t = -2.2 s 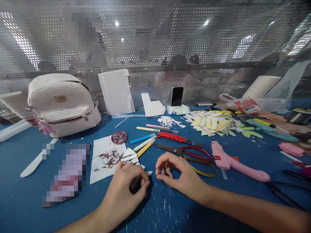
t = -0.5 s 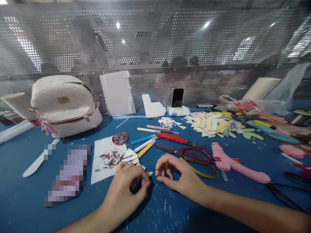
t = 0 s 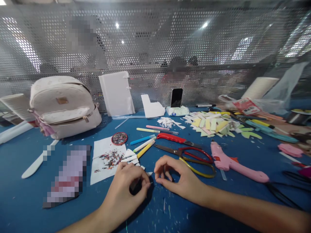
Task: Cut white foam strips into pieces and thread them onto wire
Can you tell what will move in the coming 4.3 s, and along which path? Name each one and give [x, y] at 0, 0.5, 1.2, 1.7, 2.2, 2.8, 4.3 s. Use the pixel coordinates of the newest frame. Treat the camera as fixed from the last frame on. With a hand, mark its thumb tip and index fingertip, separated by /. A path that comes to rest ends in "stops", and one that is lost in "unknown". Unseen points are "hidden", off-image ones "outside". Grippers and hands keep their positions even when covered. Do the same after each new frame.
right hand: [156, 178]/[155, 173] [156, 177]/[155, 174] [158, 204]/[165, 204] [154, 177]/[159, 176] [155, 178]/[160, 174] [154, 180]/[158, 177] [154, 180]/[157, 175]

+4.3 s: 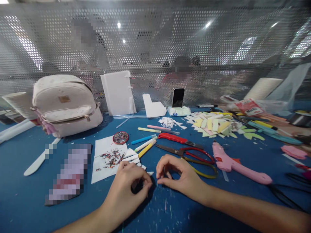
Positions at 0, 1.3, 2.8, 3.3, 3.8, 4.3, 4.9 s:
short thin wire: [157, 185] hidden [150, 180] stops
right hand: [155, 180]/[159, 175] [159, 186]/[152, 178] [155, 174]/[162, 165] stops

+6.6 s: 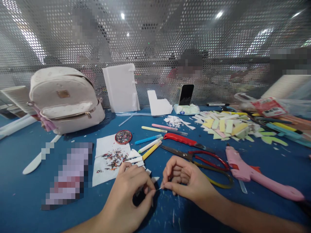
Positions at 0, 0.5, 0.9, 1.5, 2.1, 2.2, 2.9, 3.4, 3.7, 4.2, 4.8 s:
left hand: [147, 186]/[152, 194] [150, 184]/[154, 192] [150, 186]/[155, 192] [151, 181]/[155, 191] [152, 182]/[153, 194] [151, 183]/[151, 196] [153, 186]/[149, 201] stops
right hand: [161, 190]/[169, 175] [161, 186]/[167, 177] [161, 185]/[170, 176] [166, 172]/[169, 163] [184, 193]/[175, 187] [186, 193]/[177, 189] [168, 188]/[173, 178] [167, 189]/[172, 181] [167, 190]/[172, 181] [167, 189]/[171, 182] [168, 187]/[173, 180]

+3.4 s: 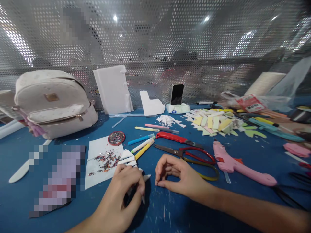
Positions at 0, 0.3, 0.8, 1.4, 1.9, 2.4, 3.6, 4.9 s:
left hand: [143, 184]/[139, 197] [142, 183]/[140, 197] [143, 182]/[139, 197] [142, 183]/[140, 197] [142, 184]/[139, 197] [142, 183]/[140, 197] [142, 184]/[140, 197] [147, 188]/[149, 197]
right hand: [156, 184]/[161, 176] [157, 185]/[161, 176] [156, 184]/[160, 177] [157, 182]/[161, 175] [156, 182]/[161, 176] [157, 182]/[161, 176] [157, 184]/[160, 177] [156, 193]/[156, 188]

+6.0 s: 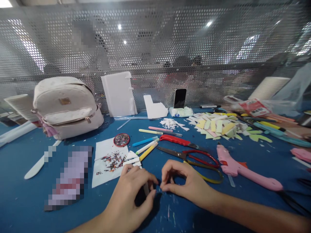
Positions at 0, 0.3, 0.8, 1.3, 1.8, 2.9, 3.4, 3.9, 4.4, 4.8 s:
left hand: [150, 188]/[159, 188] [147, 181]/[157, 174] [148, 179]/[151, 186] [147, 175]/[149, 185] [145, 176]/[149, 185] [148, 178]/[151, 188] [148, 178]/[151, 186] [148, 179]/[151, 187] [147, 181]/[151, 187] [148, 184]/[152, 191]
right hand: [157, 188]/[164, 182] [159, 182]/[164, 180] [159, 184]/[157, 180] [161, 195]/[153, 188] [160, 193]/[153, 189] [162, 207]/[154, 200] [166, 208]/[156, 207] [163, 213]/[154, 210] [161, 179]/[164, 179] [162, 180]/[166, 174]

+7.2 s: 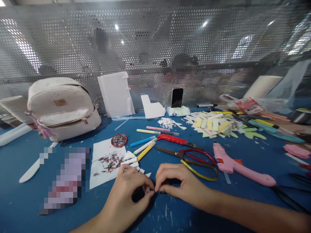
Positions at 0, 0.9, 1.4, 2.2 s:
right hand: [155, 188]/[155, 194] [156, 182]/[157, 185] [155, 187]/[156, 190] [155, 185]/[162, 176]

